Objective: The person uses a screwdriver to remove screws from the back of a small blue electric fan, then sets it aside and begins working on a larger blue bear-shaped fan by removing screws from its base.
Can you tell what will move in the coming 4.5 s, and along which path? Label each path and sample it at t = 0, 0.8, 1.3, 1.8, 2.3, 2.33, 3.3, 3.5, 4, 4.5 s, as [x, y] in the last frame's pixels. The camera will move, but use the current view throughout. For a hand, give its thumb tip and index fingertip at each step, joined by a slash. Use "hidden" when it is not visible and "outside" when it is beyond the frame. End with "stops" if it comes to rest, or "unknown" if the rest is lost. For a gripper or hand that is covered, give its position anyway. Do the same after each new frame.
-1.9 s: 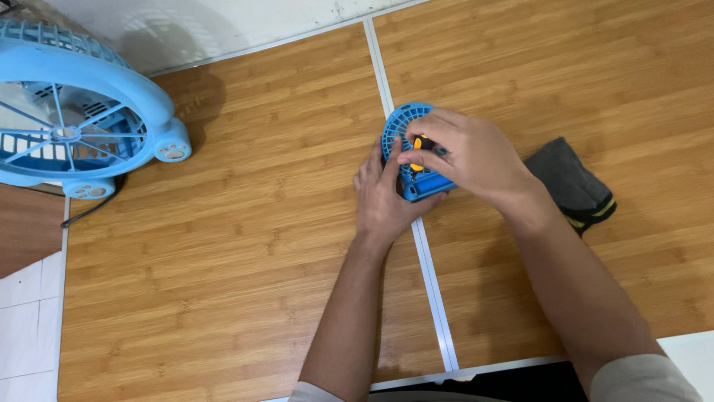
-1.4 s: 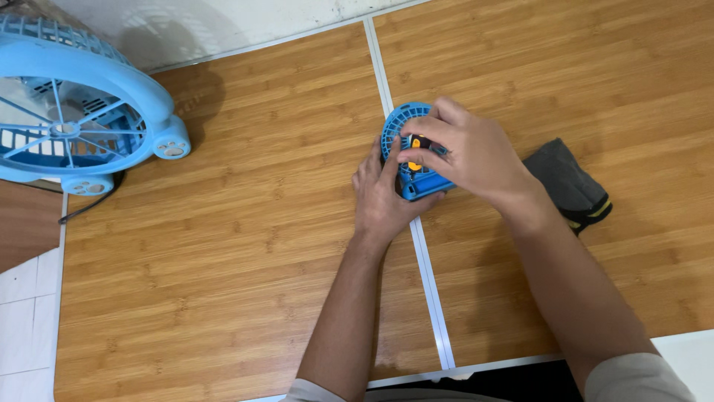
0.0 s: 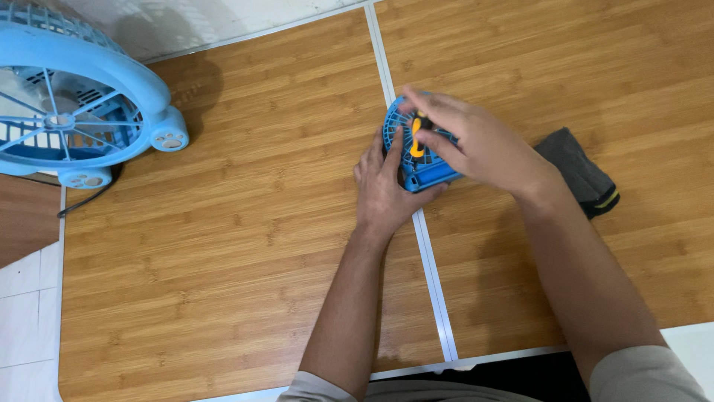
black and yellow screwdriver: [417, 136] [419, 140] [419, 137] [418, 140] [422, 143] [422, 143] [419, 148] [424, 144] [527, 78] [503, 103]
right hand: [413, 138]/[399, 93] [403, 149]/[403, 93] [421, 131]/[409, 87] [406, 150]/[408, 115] [406, 161]/[405, 111] [406, 160]/[406, 114] [407, 158]/[406, 135] [401, 164]/[409, 134] [495, 68]/[510, 63] [488, 103]/[493, 99]

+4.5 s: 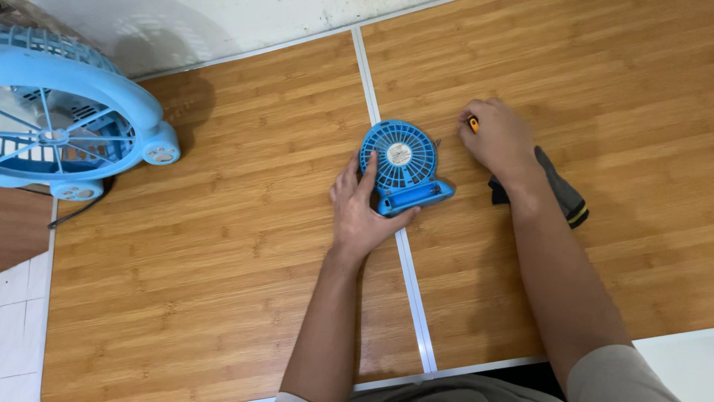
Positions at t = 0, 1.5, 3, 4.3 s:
small blue fan: [402, 166] [401, 171] [410, 208] [409, 211]
black and yellow screwdriver: [474, 125] [468, 161] [468, 161] hidden
tiny metal screw: [438, 142] [438, 143] [411, 153] [411, 160]
left hand: [416, 214]/[372, 151] [413, 221]/[385, 178] [386, 192]/[382, 157] [386, 192]/[382, 158]
right hand: [461, 125]/[466, 121] [443, 147]/[441, 137] [417, 161]/[408, 149] [420, 164]/[414, 159]

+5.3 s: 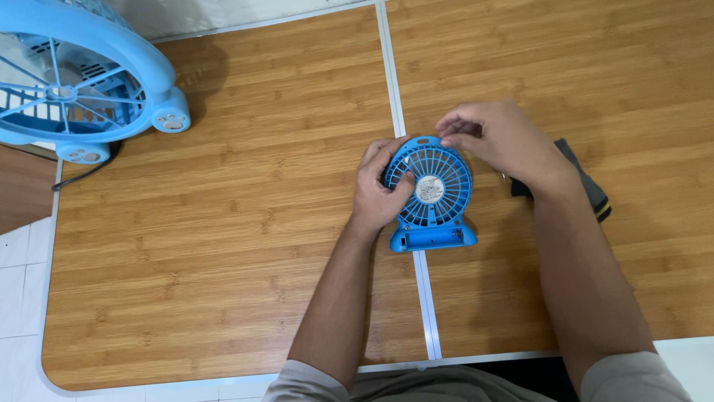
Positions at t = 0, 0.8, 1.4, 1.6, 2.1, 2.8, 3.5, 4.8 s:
black and yellow screwdriver: hidden [483, 129] [521, 111] [522, 104] [504, 115] [486, 123] [475, 127] [465, 125]
left hand: [409, 173]/[408, 138] [411, 170]/[408, 136] [418, 167]/[414, 137] [418, 167]/[413, 138] [421, 168]/[417, 138] [420, 167]/[414, 138] [419, 168]/[413, 140] [424, 173]/[420, 145]
right hand: [447, 139]/[436, 127] [485, 140]/[493, 130] [540, 104]/[508, 119] [527, 104]/[506, 116] [476, 124]/[481, 117] [458, 132]/[466, 125] [450, 140]/[495, 91] [457, 132]/[474, 99]

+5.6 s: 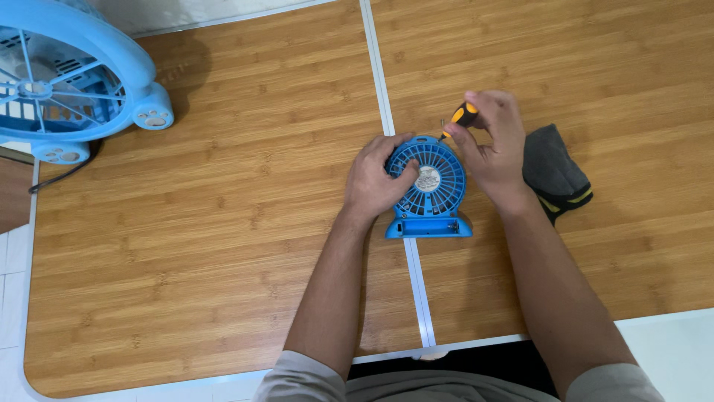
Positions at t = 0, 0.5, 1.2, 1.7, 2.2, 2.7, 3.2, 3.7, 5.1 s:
right hand: [447, 125]/[467, 93] [449, 124]/[475, 95] [457, 121]/[463, 87] [460, 126]/[470, 88] [463, 123]/[473, 82] [462, 125]/[469, 89] [452, 118]/[470, 100] [447, 128]/[447, 98] [444, 128]/[452, 99]

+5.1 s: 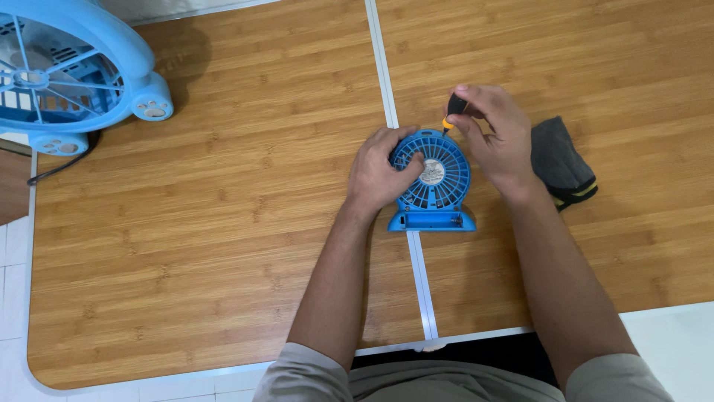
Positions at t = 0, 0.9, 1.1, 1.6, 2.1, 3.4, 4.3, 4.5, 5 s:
black and yellow screwdriver: [453, 112] [462, 110] [464, 110] [453, 115] [467, 113] [463, 114] [521, 105] [489, 125] [485, 134]
right hand: [450, 118]/[459, 88] [456, 114]/[465, 89] [452, 116]/[474, 89] [451, 125]/[447, 90] [443, 120]/[463, 84] [455, 119]/[457, 79] [507, 83]/[529, 61] [474, 108]/[482, 93] [465, 114]/[468, 108]

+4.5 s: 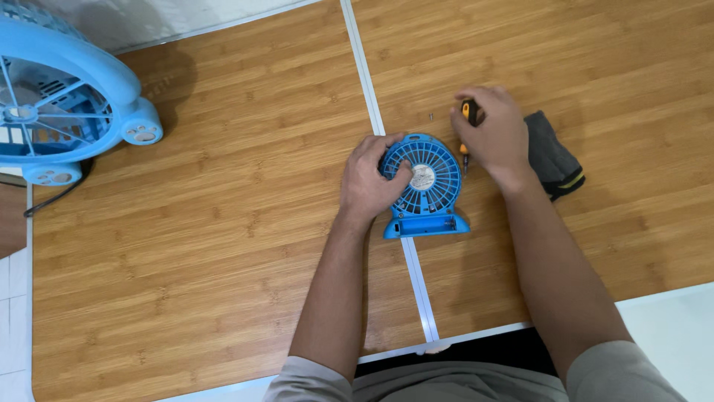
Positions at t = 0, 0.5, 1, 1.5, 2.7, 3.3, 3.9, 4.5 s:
black and yellow screwdriver: [466, 128] [465, 137] [469, 170] [469, 170] [469, 170] [469, 170] [469, 170] [472, 133]
tiny metal screw: [431, 116] [431, 116] [432, 119] [431, 125] hidden [406, 141] hidden hidden
left hand: [406, 162]/[400, 137] [406, 162]/[400, 137] [407, 162]/[401, 137] [411, 162]/[396, 126] stops
right hand: [453, 112]/[460, 97] [446, 118]/[449, 112] [436, 123]/[436, 116] [433, 129]/[437, 121] [415, 144]/[408, 141] [410, 141]/[416, 135] [413, 132]/[416, 130] [469, 129]/[481, 131]

